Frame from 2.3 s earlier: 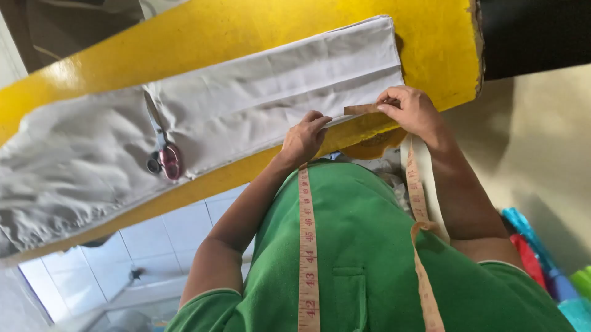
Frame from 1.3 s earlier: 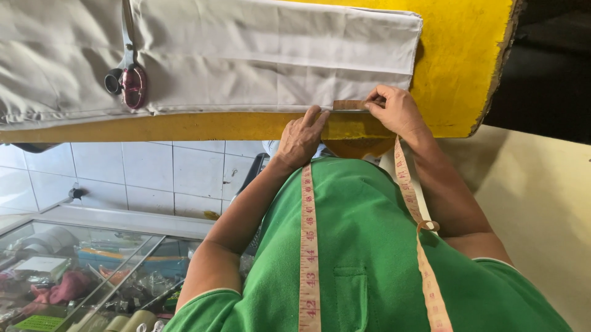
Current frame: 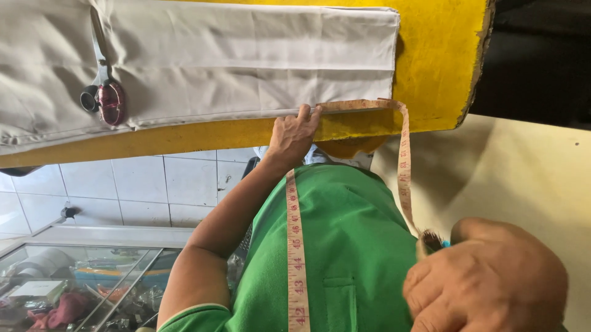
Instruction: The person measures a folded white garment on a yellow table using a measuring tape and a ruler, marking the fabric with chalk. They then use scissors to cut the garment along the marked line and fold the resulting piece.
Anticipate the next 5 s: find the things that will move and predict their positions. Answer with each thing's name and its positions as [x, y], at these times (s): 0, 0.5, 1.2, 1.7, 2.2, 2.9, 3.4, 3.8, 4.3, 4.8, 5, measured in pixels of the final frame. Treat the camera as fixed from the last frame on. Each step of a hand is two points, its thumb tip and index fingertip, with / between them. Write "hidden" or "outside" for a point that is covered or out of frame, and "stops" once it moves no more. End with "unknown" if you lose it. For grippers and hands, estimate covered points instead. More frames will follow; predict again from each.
peach measuring tape: [403, 138] [435, 127] [421, 118] [368, 105] [365, 105] [383, 103] [394, 101] [394, 102] [400, 101] stops
left hand: [302, 126]/[317, 105] [304, 128]/[317, 110] [301, 124]/[316, 106] [302, 130]/[315, 112] [302, 130]/[318, 108] [303, 133]/[317, 110] [302, 132]/[318, 110] [301, 131]/[316, 110] [314, 104]/[324, 90] [324, 100]/[325, 97] [326, 100]/[327, 97]

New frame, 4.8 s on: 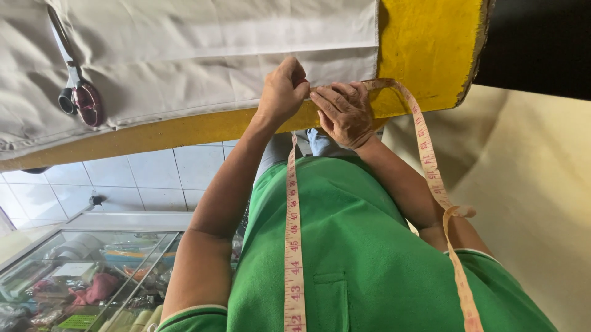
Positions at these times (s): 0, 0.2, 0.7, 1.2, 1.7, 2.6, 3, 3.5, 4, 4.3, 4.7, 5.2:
peach measuring tape: [388, 83] [389, 84] [390, 84] [386, 84] [386, 91] [398, 93] [393, 90] [384, 98] [382, 96] [389, 99] [349, 90] [346, 92]
left hand: [301, 86]/[300, 83] [303, 85]/[303, 83] [302, 83]/[304, 81] [277, 61]/[271, 55] [265, 80]/[262, 84] [285, 92]/[283, 87] [280, 88]/[279, 80] [279, 90]/[280, 82] [286, 117]/[299, 98] [284, 123]/[300, 97] [283, 127]/[298, 99] [285, 129]/[299, 98]
right hand: [319, 107]/[311, 94] [319, 107]/[312, 94] [319, 107]/[311, 93] [316, 103]/[313, 94] [312, 96]/[314, 92] [330, 61]/[331, 59] [322, 63]/[322, 57] [311, 91]/[309, 84] [311, 93]/[313, 86] [314, 95]/[315, 88] [377, 84]/[375, 75] [384, 90]/[384, 85]

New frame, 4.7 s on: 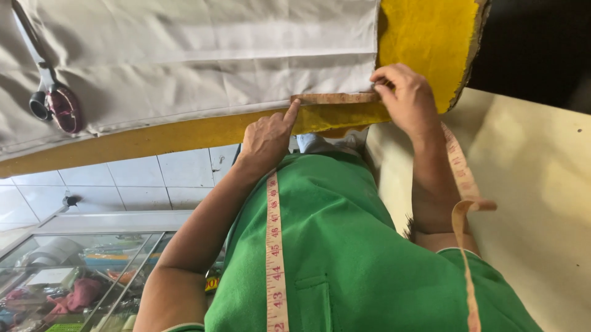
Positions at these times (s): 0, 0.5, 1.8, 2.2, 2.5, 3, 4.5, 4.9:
peach measuring tape: [346, 98] [344, 100] [339, 52] stops
left hand: [280, 134]/[294, 105] [281, 137]/[296, 104] [279, 97]/[287, 64] [274, 94]/[293, 62] [283, 95]/[295, 65] [279, 98]/[291, 59] [274, 95]/[292, 58] [274, 97]/[292, 58]
right hand: [375, 92]/[373, 83] [382, 98]/[382, 93] [382, 46]/[382, 47] [385, 44]/[383, 48] [380, 49]/[383, 48] [381, 49]/[383, 48] [385, 45]/[383, 49] [385, 45]/[384, 49]

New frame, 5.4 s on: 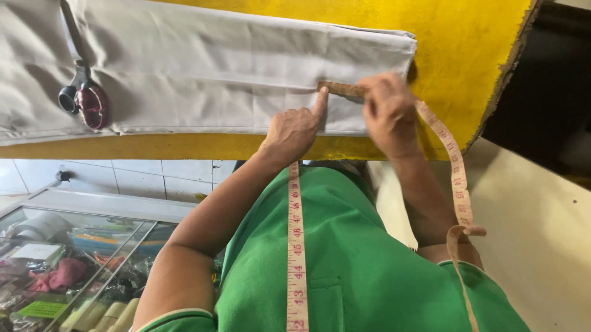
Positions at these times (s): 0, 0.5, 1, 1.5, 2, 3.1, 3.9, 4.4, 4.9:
peach measuring tape: [349, 90] [409, 96] [410, 98] [411, 96] [411, 98] [415, 96] [416, 98] [419, 105] [434, 93]
red tailor's chalk: hidden hidden [307, 89] hidden hidden hidden [306, 59] hidden hidden
left hand: [303, 124]/[322, 92] [311, 113]/[316, 90] [309, 91]/[310, 75] [312, 82]/[314, 78] [314, 76]/[314, 76] [335, 76]/[334, 73] [307, 55]/[306, 46] [295, 52]/[291, 61] [312, 66]/[311, 62]
right hand: [374, 98]/[361, 85] [340, 93]/[326, 88] [339, 91]/[328, 88] [340, 90]/[328, 88] [340, 90]/[328, 91] [357, 93]/[347, 93] [351, 93]/[353, 87] [345, 94]/[349, 95] [364, 48]/[367, 45]

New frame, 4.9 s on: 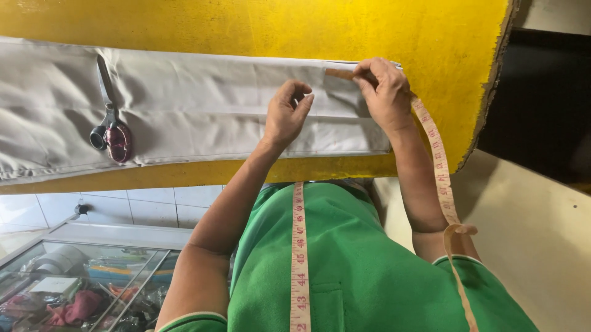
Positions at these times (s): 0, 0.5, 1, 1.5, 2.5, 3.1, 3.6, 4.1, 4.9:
peach measuring tape: [422, 113] [339, 66] [368, 69] [378, 65] [378, 66] [376, 66] [371, 67] stops
left hand: [310, 96]/[309, 93] [327, 100]/[324, 70] [326, 101]/[323, 68] [327, 101]/[323, 70] stops
right hand: [356, 78]/[357, 75] [350, 72]/[352, 68] [394, 81]/[397, 72] [409, 67]/[406, 68] [403, 71]/[405, 70] [400, 71]/[401, 71] [400, 70]/[402, 73] [400, 72]/[401, 73] [398, 78]/[399, 76]

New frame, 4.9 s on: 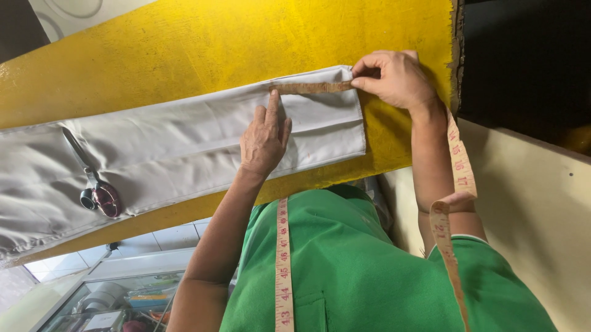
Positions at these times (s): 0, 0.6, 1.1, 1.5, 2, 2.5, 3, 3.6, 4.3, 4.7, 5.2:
peach measuring tape: [316, 88] [318, 92] [314, 96] [421, 176] [432, 172] [329, 105] stops
folded white garment: [183, 151] [183, 151] [184, 150] [184, 150] [184, 150] [183, 151] [182, 152] [181, 151] [176, 152] [191, 148] [200, 143]
left hand: [289, 121]/[274, 92] [287, 120]/[275, 90] [288, 121]/[275, 91] [287, 120]/[275, 91] [290, 121]/[275, 92] [318, 87]/[314, 79] [323, 73]/[320, 78] [325, 76]/[325, 74] [293, 72]/[304, 69] [200, 97]/[192, 96] [201, 96]/[190, 98]
right hand: [352, 82]/[354, 79] [356, 82]/[350, 59] [348, 98]/[343, 92] [349, 104]/[342, 101] [350, 75]/[347, 74] [346, 81]/[350, 76] [350, 85]/[360, 77] [341, 82]/[353, 67] [343, 71]/[347, 56] [345, 65]/[337, 63] [339, 69]/[336, 67]

